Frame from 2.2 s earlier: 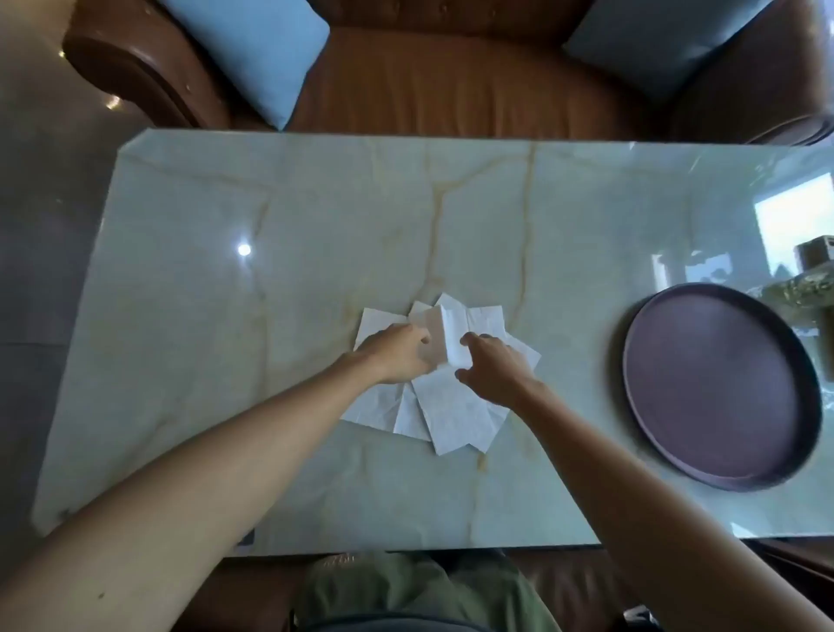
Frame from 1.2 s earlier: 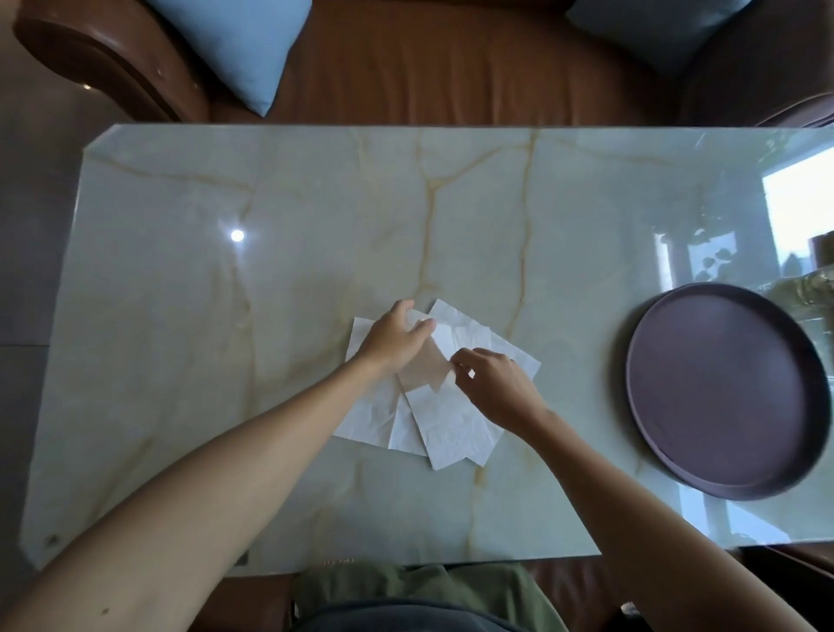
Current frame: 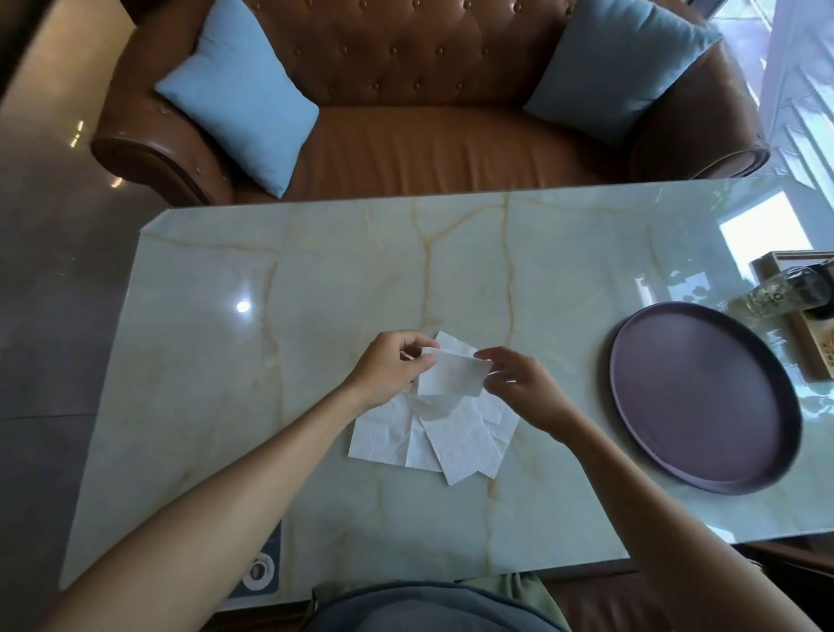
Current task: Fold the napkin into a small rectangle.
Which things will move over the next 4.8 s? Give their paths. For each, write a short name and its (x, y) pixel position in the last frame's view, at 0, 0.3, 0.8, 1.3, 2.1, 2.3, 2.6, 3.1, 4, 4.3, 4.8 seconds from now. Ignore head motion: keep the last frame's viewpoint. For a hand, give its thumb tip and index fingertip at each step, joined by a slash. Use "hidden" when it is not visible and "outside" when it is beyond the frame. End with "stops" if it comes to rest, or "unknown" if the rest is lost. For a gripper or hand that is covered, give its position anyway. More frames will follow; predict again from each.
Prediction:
white paper napkin: (452, 374) (444, 371) (449, 381) (449, 407) (453, 351) (461, 353) (476, 361) (460, 358) (460, 364) (463, 364) (453, 379)
left hand: (433, 356)/(437, 350) (421, 351)/(420, 344) (426, 349)/(421, 388) (438, 402)/(431, 403) (425, 342)/(417, 342) (408, 317)/(419, 321) (434, 347)/(431, 351) (420, 327)/(419, 350) (420, 369)/(389, 312) (415, 356)/(399, 310) (430, 366)/(422, 329)
right hand: (494, 388)/(477, 364) (474, 364)/(471, 371) (471, 392)/(464, 395) (451, 442)/(453, 426) (486, 359)/(475, 363) (505, 343)/(492, 349) (527, 329)/(514, 338) (525, 331)/(526, 361) (515, 357)/(526, 323) (528, 346)/(532, 319) (500, 361)/(475, 368)

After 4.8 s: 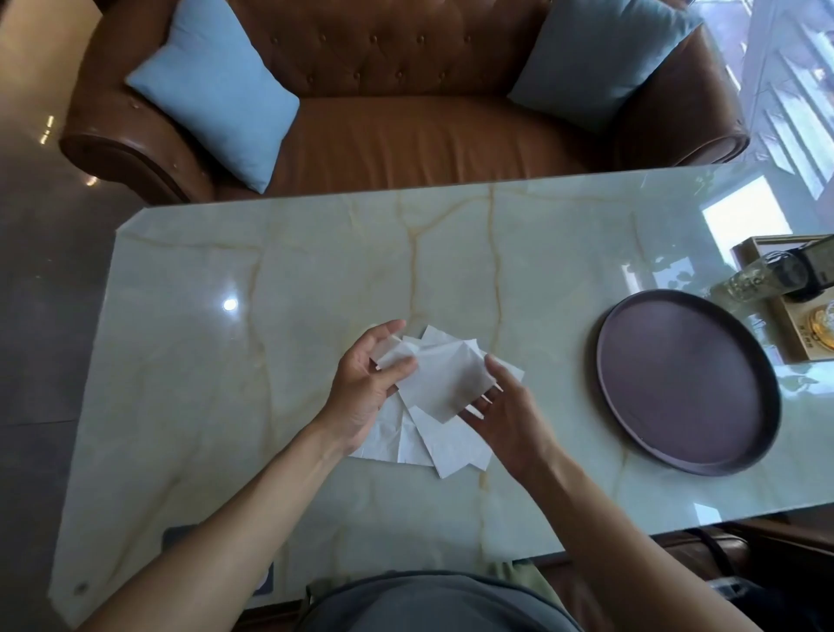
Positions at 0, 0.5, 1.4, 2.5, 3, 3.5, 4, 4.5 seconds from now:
white paper napkin: (440, 375) (511, 381) (487, 343) (515, 384) (502, 362) (499, 352) (487, 312) (479, 329)
left hand: (417, 363)/(408, 326) (437, 338)/(471, 352) (439, 339)/(436, 323) (490, 358)/(489, 374) (411, 401)/(413, 401) (488, 332)/(490, 342) (449, 302)/(473, 295) (457, 303)/(464, 301)
right hand: (487, 356)/(462, 363) (561, 342)/(542, 342) (557, 341)/(553, 332) (530, 338)/(523, 347) (540, 319)/(530, 327) (520, 338)/(517, 327) (549, 278)/(519, 264) (495, 308)/(499, 307)

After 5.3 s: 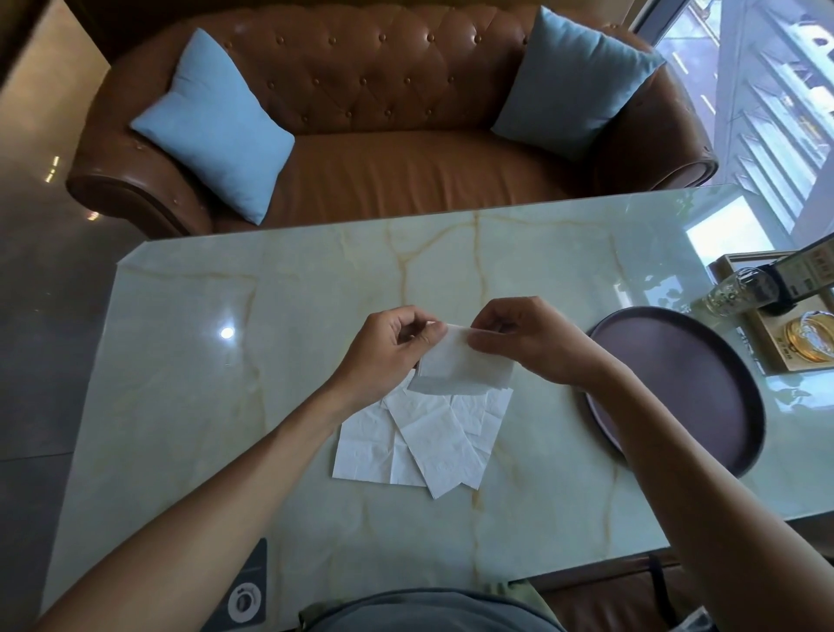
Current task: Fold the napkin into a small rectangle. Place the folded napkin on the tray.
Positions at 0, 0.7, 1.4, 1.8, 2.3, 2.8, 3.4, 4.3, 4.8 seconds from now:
white paper napkin: (463, 358) (446, 330) (455, 346) (449, 363) (452, 380) (426, 377) (592, 367) (658, 395) (660, 393)
left hand: (443, 323)/(444, 335) (412, 304)/(422, 312) (438, 383)/(443, 343) (432, 360)/(436, 358) (431, 353)/(437, 359) (404, 349)/(413, 354) (566, 359)/(564, 353) (639, 378)/(632, 376) (619, 366)/(612, 365)
right hand: (471, 335)/(475, 341) (487, 325)/(476, 319) (469, 369)/(464, 338) (471, 364)/(469, 359) (455, 351)/(455, 364) (493, 349)/(489, 347) (616, 371)/(613, 377) (685, 401)/(687, 403) (685, 403)/(689, 402)

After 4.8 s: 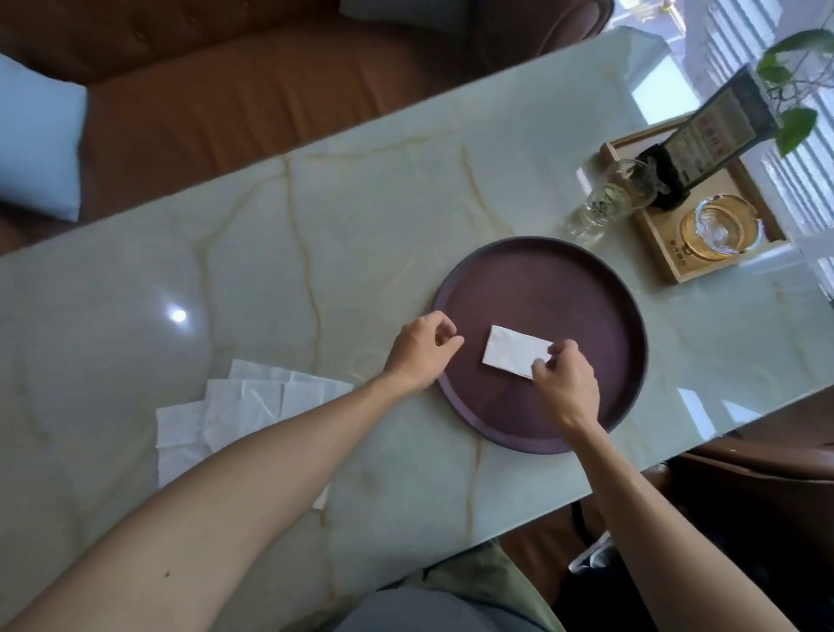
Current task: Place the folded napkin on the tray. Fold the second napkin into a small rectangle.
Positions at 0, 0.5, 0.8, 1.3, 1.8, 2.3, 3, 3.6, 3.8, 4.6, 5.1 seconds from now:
white paper napkin: (265, 410) (265, 410) (265, 410) (257, 456) (248, 455) (193, 414) (133, 452) (156, 426) (152, 417) (168, 429) (183, 424)
left hand: (457, 338)/(450, 338) (264, 407)/(256, 402) (233, 447)/(219, 442) (236, 465)/(229, 464) (201, 431)/(208, 418) (141, 409)/(145, 395) (75, 416)/(58, 434) (126, 434)/(132, 399) (122, 423)/(131, 399) (134, 420)/(186, 414) (168, 415)/(185, 444)
right hand: (542, 362)/(551, 357) (339, 418)/(352, 401) (290, 456)/(307, 434) (269, 472)/(276, 473) (238, 453)/(238, 449) (200, 396)/(194, 382) (188, 379)/(197, 372) (178, 396)/(180, 403) (195, 414)/(200, 400) (211, 411)/(214, 417) (221, 403)/(231, 420)

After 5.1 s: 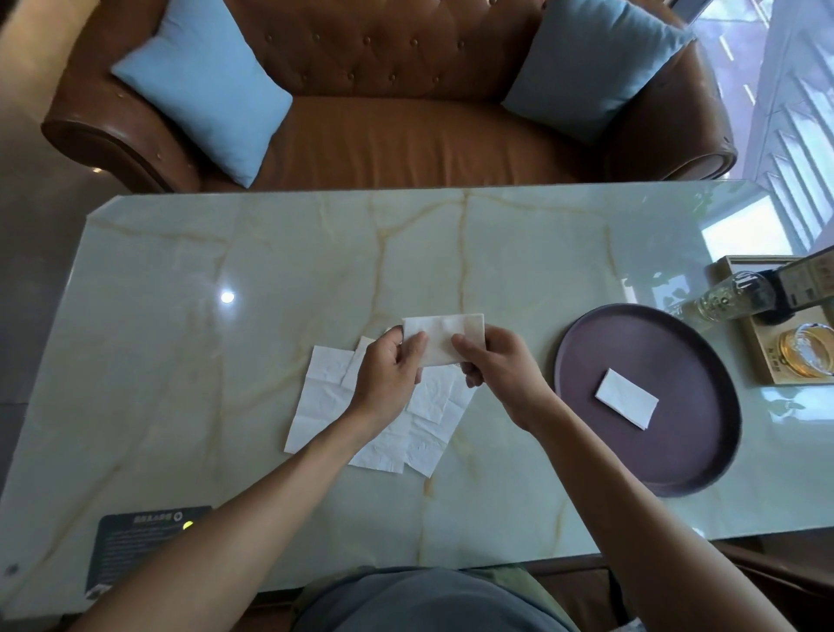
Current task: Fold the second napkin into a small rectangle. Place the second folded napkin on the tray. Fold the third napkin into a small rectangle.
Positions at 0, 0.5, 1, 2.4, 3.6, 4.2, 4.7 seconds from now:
white paper napkin: (443, 339) (525, 349) (622, 371) (633, 396) stops
white paper napkin: (417, 388) (417, 388) (417, 388) (417, 388) (417, 388) (387, 380) (383, 353)
left hand: (422, 331)/(421, 358) (505, 337)/(498, 358) (596, 352)/(596, 375) (608, 377)/(595, 379) (373, 375)/(351, 372) (372, 370)/(360, 375) (370, 336)/(369, 340)
right hand: (456, 337)/(456, 353) (596, 346)/(568, 370) (686, 390)/(660, 402) (659, 417)/(662, 427) (417, 387)/(427, 348) (411, 380)/(420, 361) (410, 348)/(406, 319)

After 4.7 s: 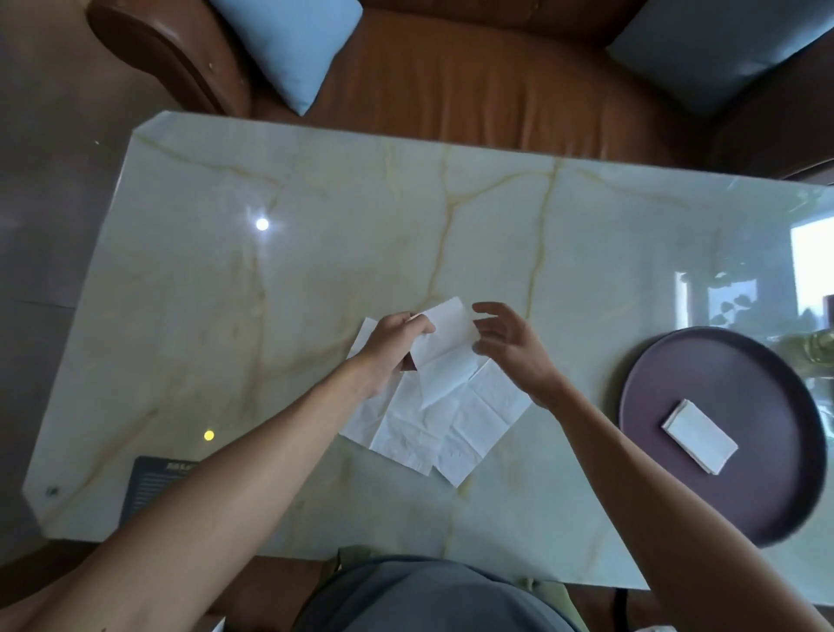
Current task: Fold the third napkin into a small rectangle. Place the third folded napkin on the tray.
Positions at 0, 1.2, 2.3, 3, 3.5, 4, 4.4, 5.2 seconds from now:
white paper napkin: (444, 349) (478, 366) (470, 347) (486, 360) (530, 358) (577, 366) (662, 413) (705, 434)
left hand: (433, 329)/(431, 334) (480, 342)/(480, 339) (435, 311)/(438, 321) (471, 318)/(491, 348) (518, 349)/(517, 365) (566, 352)/(554, 367) (660, 391)/(638, 411) (696, 415)/(694, 416)
right hand: (476, 349)/(474, 313) (499, 340)/(502, 336) (509, 363)/(503, 349) (518, 351)/(515, 363) (550, 349)/(543, 377) (674, 385)/(647, 398) (683, 432)/(678, 441) (738, 455)/(727, 459)

